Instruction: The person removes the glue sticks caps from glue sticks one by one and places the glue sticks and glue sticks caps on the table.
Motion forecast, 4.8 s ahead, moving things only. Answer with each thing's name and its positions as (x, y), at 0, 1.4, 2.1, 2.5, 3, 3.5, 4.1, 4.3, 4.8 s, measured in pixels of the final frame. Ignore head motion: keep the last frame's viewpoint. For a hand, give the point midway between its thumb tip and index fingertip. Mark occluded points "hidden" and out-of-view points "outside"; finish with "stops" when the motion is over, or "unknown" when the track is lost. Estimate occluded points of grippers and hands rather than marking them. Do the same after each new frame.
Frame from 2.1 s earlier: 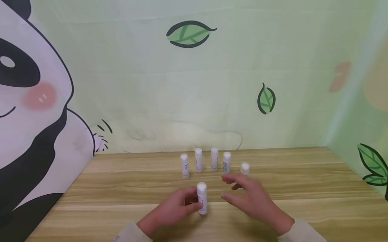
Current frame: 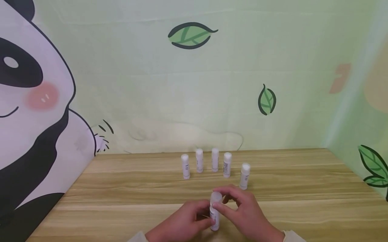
white glue stick: (215, 216) (159, 182) (151, 181) stops
translucent glue stick cap: (216, 198) (262, 171) (272, 178) stops
left hand: (214, 209) (162, 177) (155, 175) (156, 173) (153, 161) (157, 153) (176, 160) (179, 161) (182, 160)
right hand: (210, 192) (251, 166) (261, 173) stops

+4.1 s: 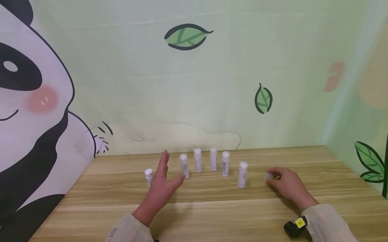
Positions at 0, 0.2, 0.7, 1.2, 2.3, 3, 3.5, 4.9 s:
white glue stick: (184, 167) (184, 167) (184, 167) (184, 167) (185, 168) (189, 170) (196, 176) (216, 195)
translucent glue stick cap: (184, 157) (184, 157) (184, 157) (183, 157) (184, 158) (187, 160) (195, 165) (215, 183)
left hand: (174, 159) (177, 161) (180, 160) (184, 160) (186, 161) (189, 162) (197, 167) (216, 185)

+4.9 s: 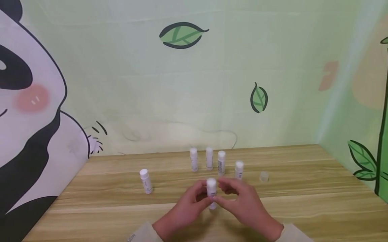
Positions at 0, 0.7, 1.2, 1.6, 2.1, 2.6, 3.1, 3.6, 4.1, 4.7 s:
white glue stick: (212, 195) (215, 200) (217, 203) (217, 204) (217, 205) (216, 205) (199, 202) (169, 202) (149, 203) (132, 201)
translucent glue stick cap: (211, 183) (216, 187) (217, 191) (218, 192) (219, 189) (220, 187) (235, 185) (258, 173) (271, 172) (274, 178)
left hand: (212, 185) (216, 188) (219, 191) (219, 192) (219, 194) (217, 194) (200, 191) (173, 193) (155, 195) (138, 192)
right hand: (210, 184) (209, 186) (209, 186) (210, 187) (211, 184) (213, 181) (226, 179) (247, 167) (259, 166) (263, 173)

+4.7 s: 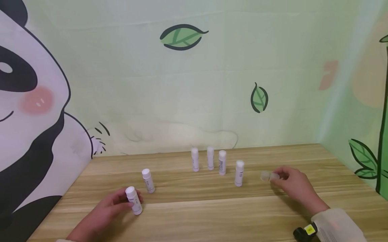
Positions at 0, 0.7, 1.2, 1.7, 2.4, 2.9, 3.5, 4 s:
left hand: (140, 192) (139, 187) (139, 187) (140, 187) (134, 172) (162, 183) (177, 178) (182, 167)

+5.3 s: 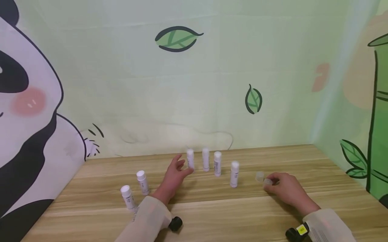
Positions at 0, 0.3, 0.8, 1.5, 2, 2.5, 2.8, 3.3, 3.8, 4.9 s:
white glue stick: (190, 161) (190, 161) (191, 161) (193, 163) (192, 162) (194, 165) (197, 168) (203, 182) (213, 194) (221, 210)
translucent glue stick cap: (190, 153) (190, 153) (190, 152) (193, 153) (191, 153) (193, 155) (196, 159) (202, 170) (212, 182) (221, 198)
left hand: (186, 158) (188, 157) (189, 157) (193, 156) (192, 157) (193, 158) (197, 162) (202, 173) (211, 184) (218, 198)
right hand: (257, 179) (258, 179) (257, 179) (257, 179) (257, 178) (256, 168) (248, 166) (234, 175) (224, 181) (214, 192)

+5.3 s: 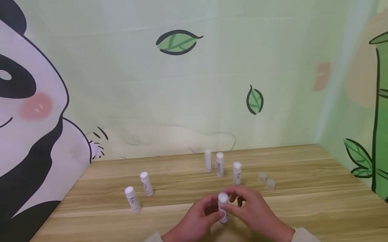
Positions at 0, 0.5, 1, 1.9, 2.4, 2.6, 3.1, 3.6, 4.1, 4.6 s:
white glue stick: (223, 210) (223, 209) (224, 210) (186, 202) (156, 202) (149, 205) (143, 205) stops
translucent glue stick cap: (223, 198) (223, 197) (226, 192) (242, 188) (265, 188) (267, 190) (273, 193) stops
left hand: (221, 199) (221, 198) (221, 198) (186, 192) (159, 193) (152, 195) (145, 195) (143, 195) (143, 191) (145, 184)
right hand: (216, 193) (217, 193) (219, 188) (233, 182) (253, 182) (256, 185) (262, 189) stops

